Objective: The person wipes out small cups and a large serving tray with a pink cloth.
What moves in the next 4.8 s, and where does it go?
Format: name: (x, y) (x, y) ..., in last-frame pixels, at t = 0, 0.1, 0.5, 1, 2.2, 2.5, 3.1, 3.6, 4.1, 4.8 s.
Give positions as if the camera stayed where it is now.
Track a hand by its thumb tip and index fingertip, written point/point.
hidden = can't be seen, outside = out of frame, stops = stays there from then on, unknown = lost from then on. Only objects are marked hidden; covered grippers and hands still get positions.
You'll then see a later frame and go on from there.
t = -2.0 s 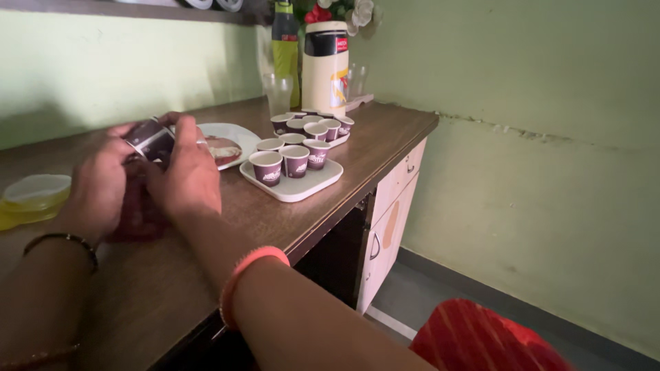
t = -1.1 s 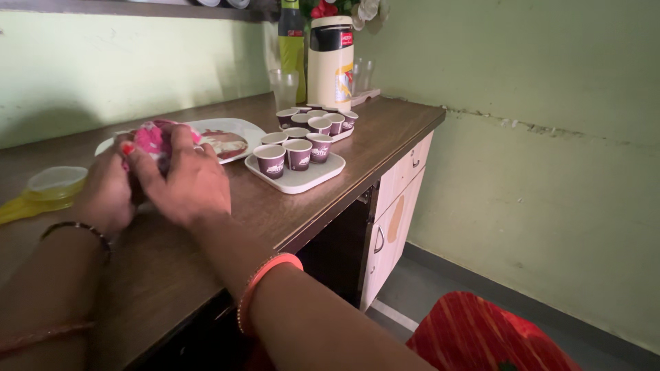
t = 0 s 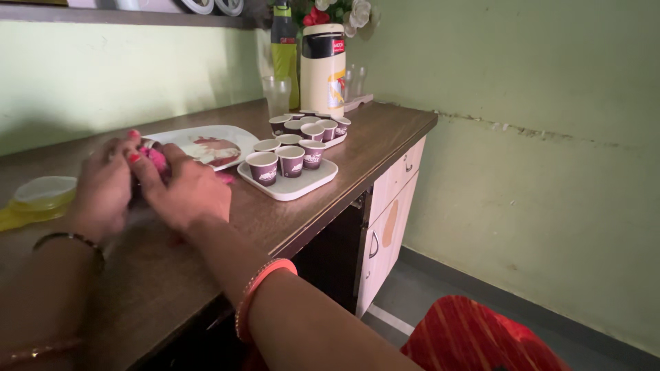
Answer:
pink floral cloth: (153, 159) (165, 155) (145, 192) (165, 196) (162, 199) (182, 192) (202, 138) (221, 163) (239, 182) (211, 174)
dark purple paper cup: hidden (136, 162) (135, 155) (147, 153) (161, 170) (157, 175) (152, 208) stops
purple paper cup: hidden hidden (145, 150) (158, 147) (175, 150) (180, 151) (158, 148) (155, 146) (154, 132) (186, 131)
left hand: (130, 133)/(141, 139) (119, 130)/(134, 136) (129, 130)/(138, 142) (142, 135)/(154, 140) (160, 149)/(172, 152) (155, 158)/(152, 155) (143, 123)/(150, 141) (145, 133)/(150, 155) (109, 111)/(144, 116) (170, 133)/(169, 115)
right hand: (133, 158)/(163, 153) (149, 154)/(173, 163) (149, 162)/(160, 153) (167, 155)/(170, 156) (180, 157)/(181, 157) (202, 142)/(205, 145) (202, 129)/(221, 136) (151, 145)/(167, 140) (159, 148)/(172, 139) (196, 120)/(204, 116)

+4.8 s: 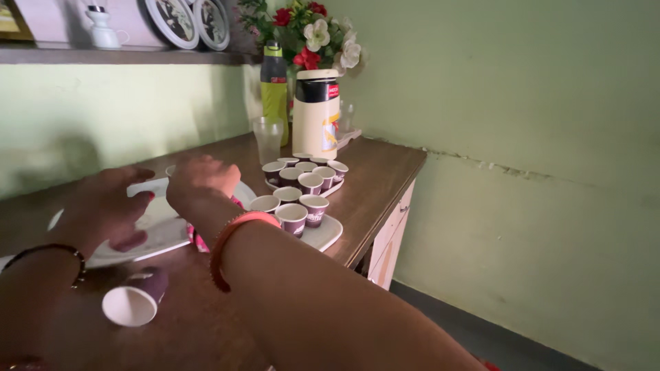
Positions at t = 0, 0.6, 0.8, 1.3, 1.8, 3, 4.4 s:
pink floral cloth: (199, 237) (237, 214) (211, 228) (211, 224) (219, 234) (217, 239) (215, 221)
purple paper cup: (175, 202) (194, 193) (199, 191) (199, 191) (199, 191) (199, 191) hidden
white printed paper cup: (107, 230) (107, 230) (107, 230) (107, 230) (107, 230) (127, 193) (88, 211)
left hand: (153, 195)/(151, 173) (140, 214)/(124, 185) (112, 225)/(107, 213) (110, 211)/(100, 191) (108, 214)/(12, 158) (111, 193)/(106, 197) (129, 240)/(50, 180)
right hand: (183, 177)/(192, 171) (179, 189)/(183, 163) (121, 228)/(118, 208) (113, 236)/(114, 210) (121, 229)/(140, 168) (126, 203)/(157, 183) (146, 196)/(138, 180)

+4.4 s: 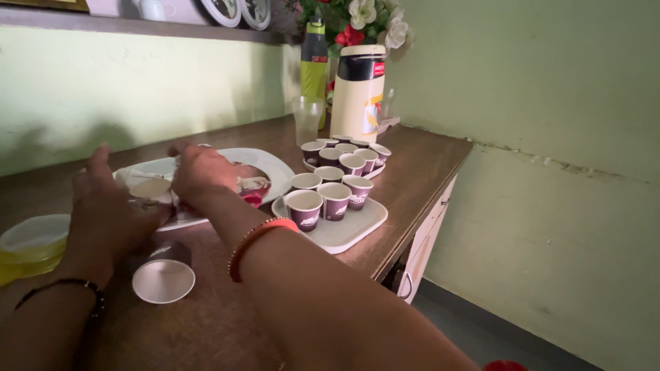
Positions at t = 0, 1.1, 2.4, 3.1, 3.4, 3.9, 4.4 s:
pink floral cloth: (251, 198) (181, 265) (201, 346) (205, 326) (191, 332) (206, 349) (268, 322)
dark purple paper cup: (164, 274) (164, 274) (164, 274) (134, 271) hidden hidden hidden
purple paper cup: hidden (187, 148) (219, 245) (192, 245) (130, 248) hidden hidden
white paper cup: (152, 194) hidden (124, 303) (124, 303) hidden hidden hidden
left hand: (170, 210)/(99, 146) (153, 203)/(135, 149) (90, 220)/(76, 203) (164, 283)/(154, 230) (128, 267)/(107, 220) (170, 246)/(174, 213) (283, 241)/(291, 214)
right hand: (186, 169)/(179, 152) (141, 160)/(153, 155) (216, 252)/(238, 242) (217, 236)/(232, 214) (158, 265)/(160, 248) (194, 254)/(203, 248) (327, 249)/(332, 225)

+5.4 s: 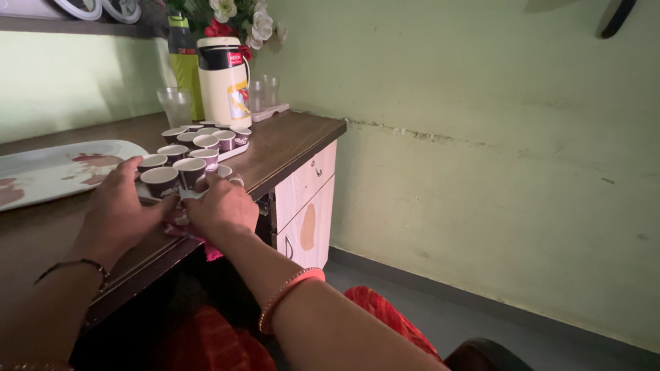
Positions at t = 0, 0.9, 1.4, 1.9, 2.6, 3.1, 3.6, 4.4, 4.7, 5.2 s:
pink floral cloth: (198, 237) (206, 224) (206, 215) (223, 228) (218, 247) (210, 248) hidden hidden hidden (216, 243)
small white square tray of purple cups: (184, 181) (184, 181) (184, 181) (184, 181) (184, 181) (184, 181) (153, 174) (152, 171) (173, 173) (186, 176)
left hand: (176, 199)/(136, 159) (170, 193)/(166, 161) (171, 187)/(166, 178) (181, 189)/(160, 164) (129, 196)/(103, 165) (109, 198)/(102, 185) (103, 194)/(44, 203) (133, 196)/(117, 190) (148, 198)/(131, 193) (152, 200)/(139, 181)
right hand: (186, 199)/(200, 192) (209, 186)/(224, 159) (204, 179)/(202, 173) (213, 187)/(230, 163) (178, 202)/(210, 196) (172, 202)/(192, 189) (147, 199)/(163, 190) (145, 191)/(165, 186) (155, 193)/(180, 192) (176, 202)/(199, 187)

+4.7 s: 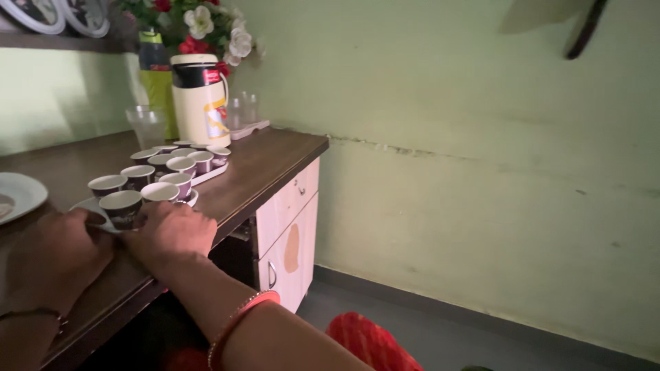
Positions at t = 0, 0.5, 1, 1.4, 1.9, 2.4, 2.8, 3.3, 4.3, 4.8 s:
pink floral cloth: hidden (187, 283) (194, 278) (186, 285) (195, 250) (188, 245) (175, 246) (109, 254) (33, 246) outside
large white serving tray with rose print: (14, 198) (14, 198) (14, 198) (14, 198) (14, 198) (14, 198) (14, 198) outside outside outside
small white square tray of purple cups: (137, 204) (151, 209) (141, 209) (135, 207) (99, 200) (99, 194) (78, 190) outside stops
left hand: (106, 235)/(86, 229) (110, 238)/(96, 216) (115, 242)/(95, 211) (109, 235)/(90, 214) (104, 234)/(74, 228) (98, 230)/(69, 227) (71, 233)/(58, 226) outside outside outside
right hand: (114, 232)/(144, 227) (138, 241)/(166, 221) (143, 243)/(160, 218) (138, 239)/(157, 228) (104, 223)/(123, 216) (97, 225)/(116, 214) (62, 232)/(101, 228) outside outside outside

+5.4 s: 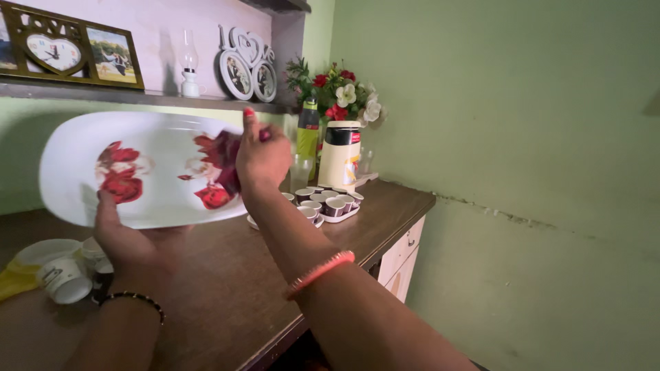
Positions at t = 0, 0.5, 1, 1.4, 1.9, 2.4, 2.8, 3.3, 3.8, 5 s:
pink floral cloth: (229, 160) (161, 171) (135, 173) (230, 130) (209, 264) (157, 166) (201, 218) (228, 141) (228, 216) (237, 219)
large white serving tray with rose print: (150, 170) (182, 164) (201, 163) (190, 180) (188, 180) (219, 201) (212, 194) (243, 198) (199, 191) (209, 190)
left hand: (103, 183)/(135, 157) (81, 189)/(133, 163) (99, 195)/(145, 164) (87, 198)/(139, 168) (77, 199)/(132, 168) (105, 209)/(158, 180) (102, 199)/(159, 169) (114, 191)/(171, 164) (80, 203)/(134, 167) (78, 193)/(132, 154)
right hand: (247, 120)/(249, 141) (183, 209)/(158, 186) (132, 222)/(107, 178) (221, 171)/(211, 129) (150, 211)/(140, 200) (143, 211)/(141, 183) (215, 235)/(195, 219) (198, 175)/(208, 139) (186, 241)/(205, 209) (190, 251)/(213, 209)

